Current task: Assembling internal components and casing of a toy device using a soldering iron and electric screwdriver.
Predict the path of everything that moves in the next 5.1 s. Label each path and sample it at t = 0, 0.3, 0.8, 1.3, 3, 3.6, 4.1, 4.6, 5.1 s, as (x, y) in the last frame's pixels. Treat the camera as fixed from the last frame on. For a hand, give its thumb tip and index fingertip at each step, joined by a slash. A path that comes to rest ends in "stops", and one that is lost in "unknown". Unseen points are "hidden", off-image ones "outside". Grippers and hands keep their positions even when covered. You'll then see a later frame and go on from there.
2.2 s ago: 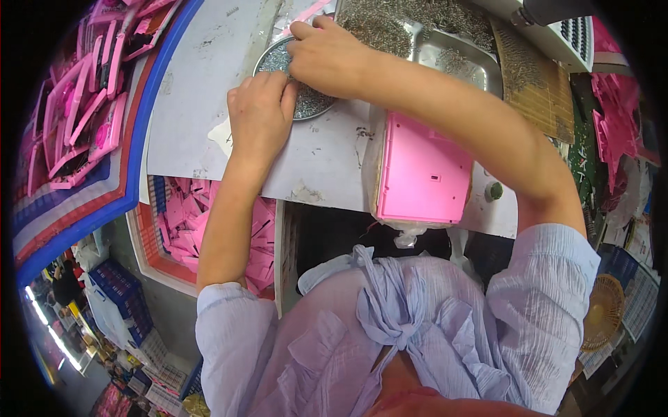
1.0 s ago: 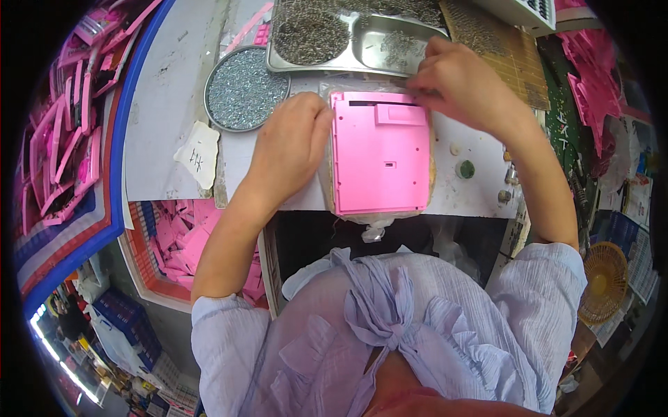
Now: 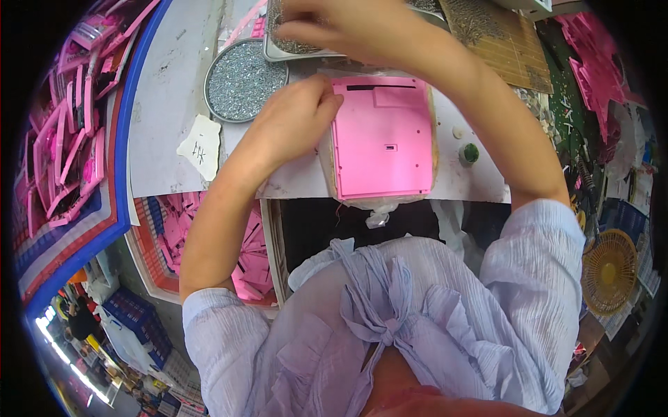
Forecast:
grey electric screwdriver: hidden hidden hidden hidden (587, 196) (564, 193) (562, 226) (547, 231) (528, 250)
left hand: (341, 96)/(322, 101) (340, 98)/(312, 106) (249, 91)/(240, 92) (357, 131)/(354, 123) (408, 215)/(417, 199) (416, 221)/(424, 209) (411, 224)/(407, 220) (384, 173)/(380, 164) (383, 172)/(380, 163)
right hand: (304, 38)/(299, 23) (428, 123)/(428, 111) (421, 140)/(417, 123) (451, 139)/(449, 124) (589, 261)/(600, 211) (565, 266)/(557, 234) (543, 277)/(530, 226) (484, 243)/(492, 211) (459, 240)/(475, 227)

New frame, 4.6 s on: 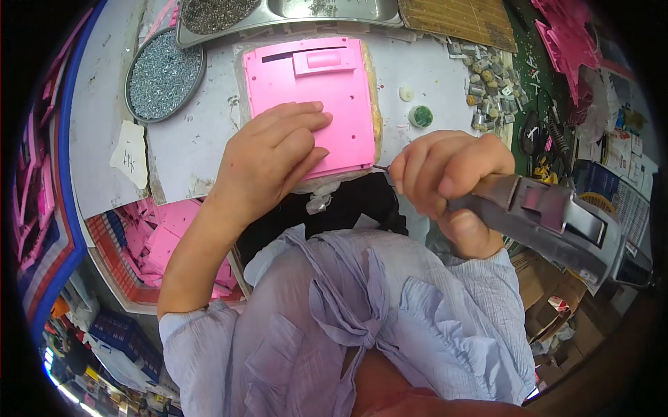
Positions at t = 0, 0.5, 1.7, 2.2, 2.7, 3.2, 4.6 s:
grey electric screwdriver: (527, 214) (503, 238) outside (495, 20) outside outside hidden
left hand: (319, 150)/(311, 140) (317, 149)/(311, 139) (327, 163)/(301, 155) (316, 148)/(303, 136) (253, 116)/(237, 97) (166, 80)/(162, 88) (249, 89)/(234, 86)
right hand: (442, 230)/(450, 188) (408, 228)/(429, 208) outside/(391, 2) (507, 137)/(416, 35) (268, 39)/(235, 15) (216, 10)/(236, 5) outside

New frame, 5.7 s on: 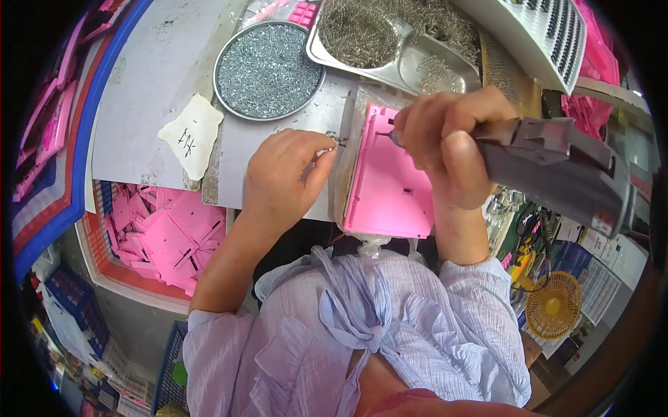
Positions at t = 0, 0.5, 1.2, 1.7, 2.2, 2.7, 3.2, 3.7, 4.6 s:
closed pink toy casing: (390, 175) (390, 175) (390, 175) (390, 175) (390, 175) (390, 175) (390, 175) (390, 175) (169, 245)
grey electric screwdriver: (532, 162) (544, 187) (505, 218) (531, 242) (517, 268) (446, 277) (537, 199) (519, 227) (559, 164)
left hand: (329, 156)/(327, 147) (351, 161)/(354, 152) (267, 81)/(258, 78) (342, 202)/(336, 193) (352, 238)/(355, 225) (340, 235)/(377, 194) (397, 202)/(418, 178) (398, 195)/(419, 174) (168, 264)/(169, 263)
right hand: (438, 130)/(445, 129) (517, 202)/(482, 146) (379, 243)/(396, 212) (461, 299)/(450, 250) (463, 339)/(451, 283) (355, 276)/(369, 267) (518, 197)/(517, 191) (495, 235)/(491, 220) (568, 179)/(559, 155)

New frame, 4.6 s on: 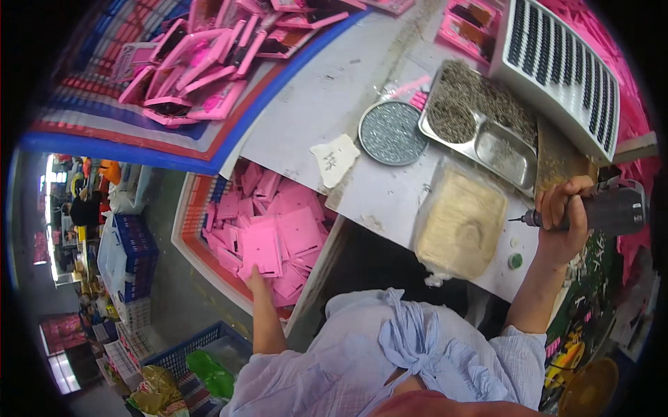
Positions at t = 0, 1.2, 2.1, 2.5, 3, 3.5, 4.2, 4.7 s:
grey electric screwdriver: (590, 214) (595, 205) (572, 170) (559, 155) stops
open pink toy casing with circuit board: hidden (354, 41) (465, 229) (460, 220) stops
left hand: (253, 260)/(253, 263) (324, 37)/(322, 41) (464, 162)/(476, 168) (441, 262)/(454, 251) (436, 264)/(449, 252) (445, 274)/(458, 261) (399, 285)/(397, 281) (410, 258)/(417, 251)
right hand: (576, 200)/(569, 186) (582, 202)/(583, 175) (494, 224)/(492, 191) (484, 237)/(490, 223) (488, 221)/(496, 215) (463, 291)/(466, 285) (423, 265)/(430, 250) (494, 238)/(500, 227)

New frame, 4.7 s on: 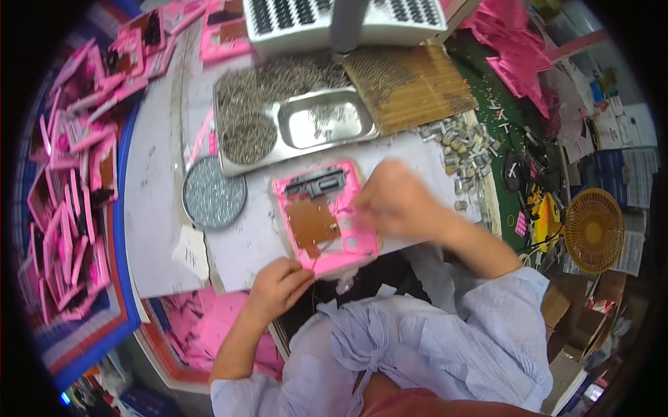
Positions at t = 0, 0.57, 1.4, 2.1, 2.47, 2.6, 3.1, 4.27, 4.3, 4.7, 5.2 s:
small round black speaker: hidden hidden (362, 236) (346, 245) (352, 243) stops
small white plastic gear shaft: hidden hidden hidden hidden hidden hidden (386, 161) (337, 245) (338, 244) (343, 235) (348, 224)
translucent plastic cover piece: hidden hidden hidden hidden hidden hidden hidden (360, 244) (360, 244) (398, 231) (374, 221)
left hand: (311, 281)/(309, 273) (309, 283)/(305, 276) (310, 278)/(307, 271) (308, 279)/(305, 271) (304, 281)/(302, 273) (302, 283)/(300, 274) (303, 262)/(303, 247) (316, 235)/(320, 233) (319, 236)/(322, 234) (349, 226)/(349, 215) (326, 221)/(323, 217)
right hand: (362, 212)/(361, 197) (384, 1)/outside (374, 227)/(366, 221) (357, 251)/(348, 240) (425, 201)/(421, 188) (448, 178)/(444, 168) (398, 168)/(400, 162) (376, 252)/(371, 239) (375, 252)/(370, 240) (411, 247)/(411, 223) (389, 230)/(383, 215)

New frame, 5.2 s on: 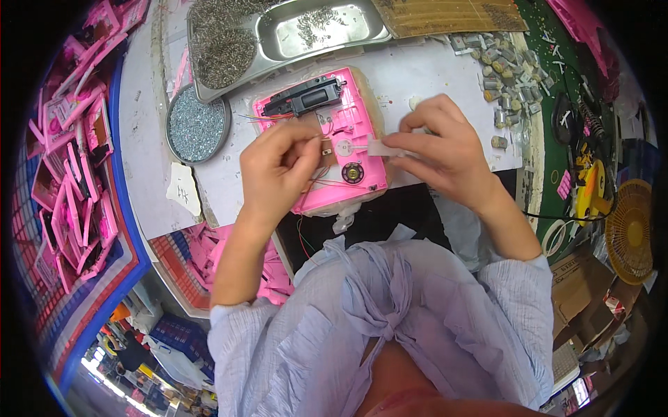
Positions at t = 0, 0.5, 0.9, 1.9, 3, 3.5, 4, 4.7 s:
translucent plastic cover piece: (382, 147) (350, 148) hidden hidden hidden hidden (356, 145) (356, 145)
small grey motor: hidden hidden hidden (440, 181) (481, 166) (440, 124) (411, 161) (375, 186)
left hand: (321, 145)/(316, 140) (317, 141)/(313, 139) (312, 141)/(311, 139) (432, 172)/(402, 161) outside (384, 115)/(388, 103) (373, 195)/(371, 181) (358, 190)/(351, 178)
right hand: (402, 160)/(394, 140) (371, 155)/(363, 141) (370, 159)/(364, 145) (445, 194)/(427, 153) (478, 182)/(476, 143) (450, 132)/(437, 108) (419, 179)/(405, 137) (387, 198)/(375, 172)

